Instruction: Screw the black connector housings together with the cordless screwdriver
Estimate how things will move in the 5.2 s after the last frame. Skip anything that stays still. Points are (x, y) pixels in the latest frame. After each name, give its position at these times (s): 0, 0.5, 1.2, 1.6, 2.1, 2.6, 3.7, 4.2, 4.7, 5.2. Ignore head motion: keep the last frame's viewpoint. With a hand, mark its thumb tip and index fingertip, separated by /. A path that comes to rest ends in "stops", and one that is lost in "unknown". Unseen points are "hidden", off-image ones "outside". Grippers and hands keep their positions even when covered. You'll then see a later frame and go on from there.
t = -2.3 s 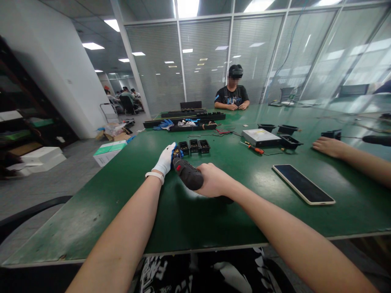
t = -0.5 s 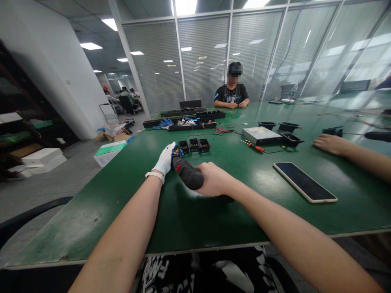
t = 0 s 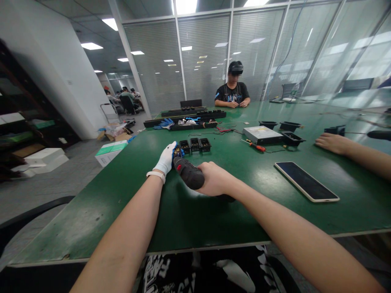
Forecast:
black cordless screwdriver: (191, 174) (191, 174) (190, 175) (190, 175) (190, 175) (190, 175) (196, 178) (217, 153) (217, 150) (219, 150)
black connector housing with brass terminals: (178, 153) (177, 153) (177, 153) (177, 154) (177, 153) (177, 153) hidden hidden (174, 159) (167, 154)
right hand: (192, 190)/(197, 188) (192, 190)/(197, 188) (193, 190)/(197, 187) (193, 190)/(197, 188) (192, 189)/(198, 188) (192, 190)/(197, 188) (201, 190)/(203, 185) (212, 165)/(219, 164) (212, 161)/(215, 160) (211, 162)/(211, 160)

